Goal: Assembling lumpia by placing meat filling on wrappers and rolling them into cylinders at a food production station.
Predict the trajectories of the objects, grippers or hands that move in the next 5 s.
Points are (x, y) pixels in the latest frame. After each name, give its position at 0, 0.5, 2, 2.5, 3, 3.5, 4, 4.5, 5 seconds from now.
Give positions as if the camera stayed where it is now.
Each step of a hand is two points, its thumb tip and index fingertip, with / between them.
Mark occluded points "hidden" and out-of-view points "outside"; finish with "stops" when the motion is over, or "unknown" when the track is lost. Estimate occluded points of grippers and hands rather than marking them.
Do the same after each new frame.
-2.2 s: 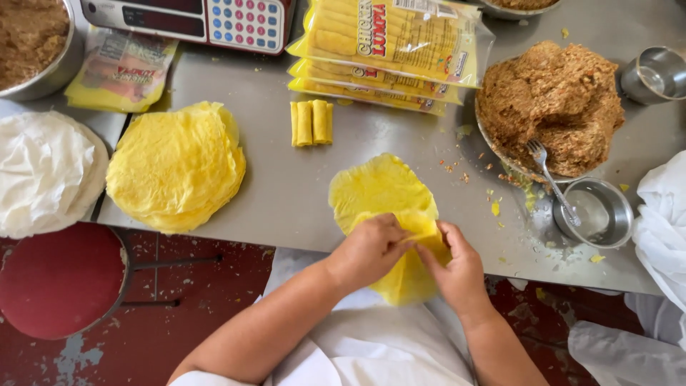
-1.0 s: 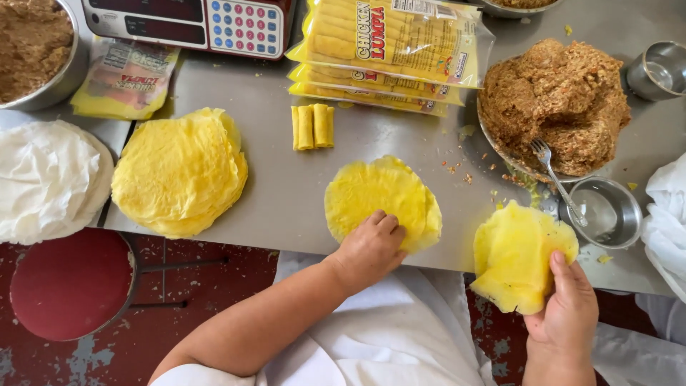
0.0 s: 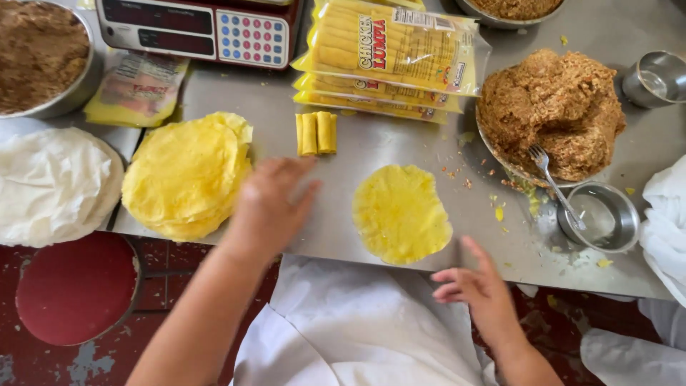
metal fork: (554, 184) (554, 184) hidden (628, 118) (421, 232) (425, 228) (557, 167) (516, 193) (432, 228)
left hand: (315, 184)/(313, 158) (392, 251)/(393, 239) (378, 247)/(388, 230) (378, 241)/(385, 234) (382, 246)/(382, 243) stops
right hand: (458, 271)/(466, 239) (592, 207)/(590, 230) (685, 169)/(675, 149) (638, 134)/(633, 118) (452, 246)/(439, 238) (462, 242)/(447, 231) (583, 188)/(576, 174) (535, 219)/(531, 207) (461, 245)/(450, 235)

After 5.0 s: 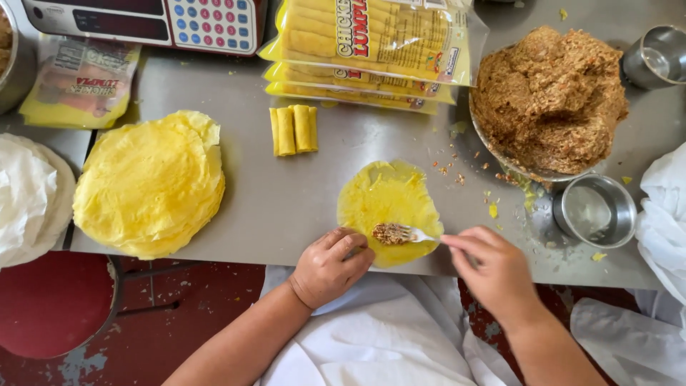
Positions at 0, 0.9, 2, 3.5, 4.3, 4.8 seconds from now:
yellow lumpia wrapper: (389, 213) (387, 191) (392, 189) (397, 175) (398, 183) (387, 190)
metal fork: (422, 236) (555, 177) stops
left hand: (368, 252)/(368, 254) (396, 227)/(396, 204) (380, 218)/(377, 198) (383, 185)/(386, 174) (393, 186)/(394, 180) (382, 191)/(381, 179)
right hand: (453, 249)/(441, 239) (396, 230)/(401, 203) (401, 238)/(388, 215) (413, 193)/(406, 181) (403, 192)/(402, 174) (390, 203)/(398, 179)

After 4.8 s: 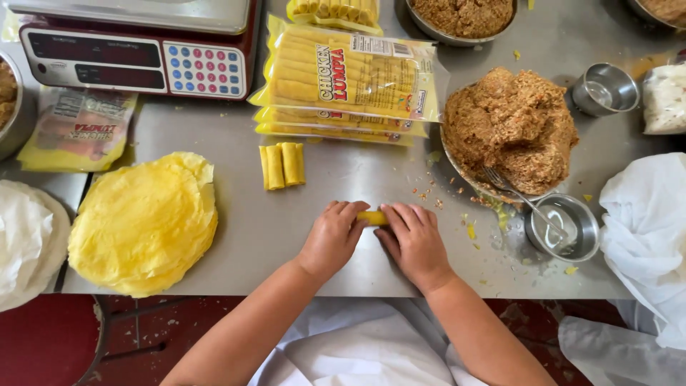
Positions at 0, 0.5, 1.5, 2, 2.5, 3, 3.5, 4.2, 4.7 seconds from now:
yellow lumpia wrapper: (372, 218) (285, 160) stops
yellow lumpia wrapper: (141, 222) (141, 222) (169, 212) (370, 269) (387, 230) (374, 254) stops
left hand: (367, 219)/(366, 209) (291, 157)/(279, 147) (151, 199)/(147, 200) (345, 214)/(355, 215) (373, 265)/(375, 261) (378, 267)/(374, 245) (370, 271)/(356, 230) (367, 274)/(353, 234) (365, 303)/(371, 289)
right hand: (375, 230)/(382, 208) (346, 251)/(347, 226) (347, 251)/(344, 238) (440, 234)/(381, 215) (424, 271)/(415, 265) (556, 212)/(563, 201) (357, 247)/(351, 221) (359, 257)/(370, 210) (523, 219)/(534, 215)

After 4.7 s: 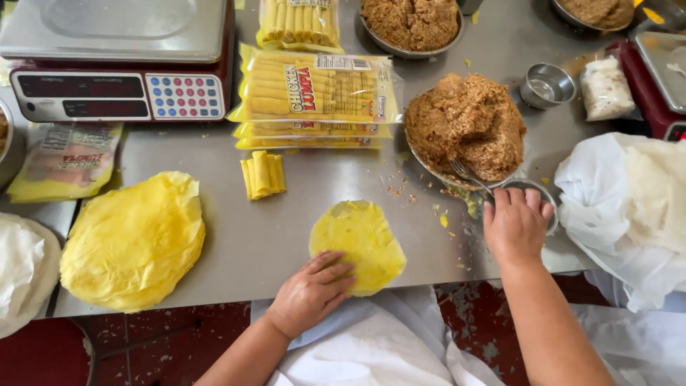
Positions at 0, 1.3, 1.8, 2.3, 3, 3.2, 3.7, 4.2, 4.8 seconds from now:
yellow lumpia wrapper: (357, 247) (357, 247) (357, 247) (357, 247) (356, 235) (358, 225) (351, 236) (354, 230) (349, 224)
metal fork: (478, 181) (485, 178) (452, 214) (395, 255) (460, 179) (468, 190) stops
left hand: (350, 293)/(355, 280) (345, 276)/(342, 273) (339, 282)/(341, 278) (338, 282)/(339, 280) (350, 254)/(346, 253) (349, 233)/(344, 225) (341, 268)/(338, 257) (339, 257)/(339, 249) (346, 250)/(338, 234)
right hand: (488, 203)/(498, 199) (505, 181)/(502, 182) (480, 217)/(468, 215) (418, 246)/(413, 245) (457, 194)/(466, 181) (385, 241)/(382, 223) (369, 264)/(366, 250) (380, 262)/(375, 245) (367, 263)/(354, 242)

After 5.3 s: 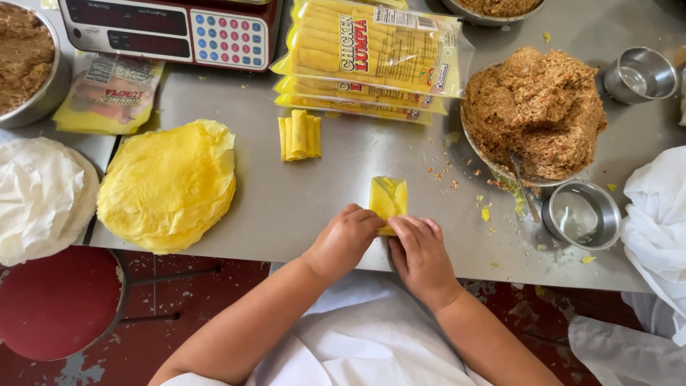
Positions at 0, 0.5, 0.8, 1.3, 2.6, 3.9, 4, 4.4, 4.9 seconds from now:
yellow lumpia wrapper: (388, 206) (389, 198) (390, 194) (391, 186) (384, 193) (339, 150) stops
yellow lumpia wrapper: hidden hidden hidden hidden hidden (165, 178) (165, 179) (195, 190) (397, 240)
left hand: (379, 231)/(380, 226) (379, 218)/(380, 209) (377, 198)/(379, 195) (376, 180)/(376, 181) (383, 197)/(379, 184) (192, 202)/(189, 203) (190, 194)/(190, 198) (178, 156)/(179, 156) (361, 187)/(392, 200)
right hand: (392, 242)/(389, 220) (401, 226)/(396, 213) (406, 212)/(399, 200) (405, 188)/(403, 184) (392, 205)/(391, 190) (374, 218)/(371, 207) (374, 219)/(370, 207) (374, 221)/(370, 211) (412, 223)/(410, 216)

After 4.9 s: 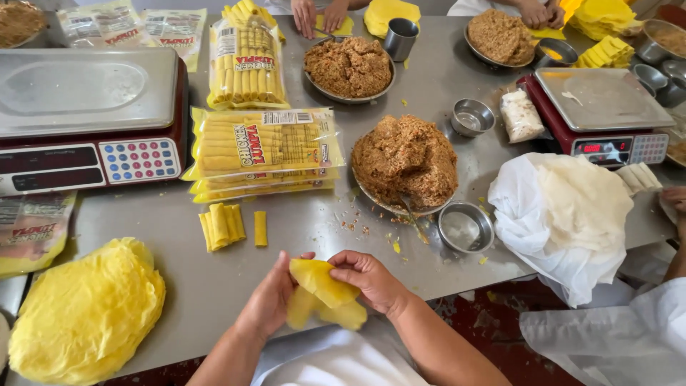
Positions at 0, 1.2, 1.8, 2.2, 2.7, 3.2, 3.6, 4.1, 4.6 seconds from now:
yellow lumpia wrapper: (324, 292) (326, 288) (313, 272) (312, 274) (314, 278) (326, 274) (312, 292) stops
left hand: (283, 254)/(315, 258) (324, 268)/(328, 276) (313, 312)/(323, 301) (332, 326)/(320, 300) (316, 246)/(317, 221) (310, 259)/(311, 253) (291, 267)/(282, 242) (304, 308)/(293, 283) (304, 311)/(289, 281)
right hand: (333, 273)/(330, 267) (338, 278)/(331, 265) (358, 283)/(347, 274) (357, 287)/(348, 278) (337, 278)/(336, 257) (350, 277)/(349, 272) (383, 242)/(378, 227) (408, 233)/(410, 221) (292, 292)/(294, 248)

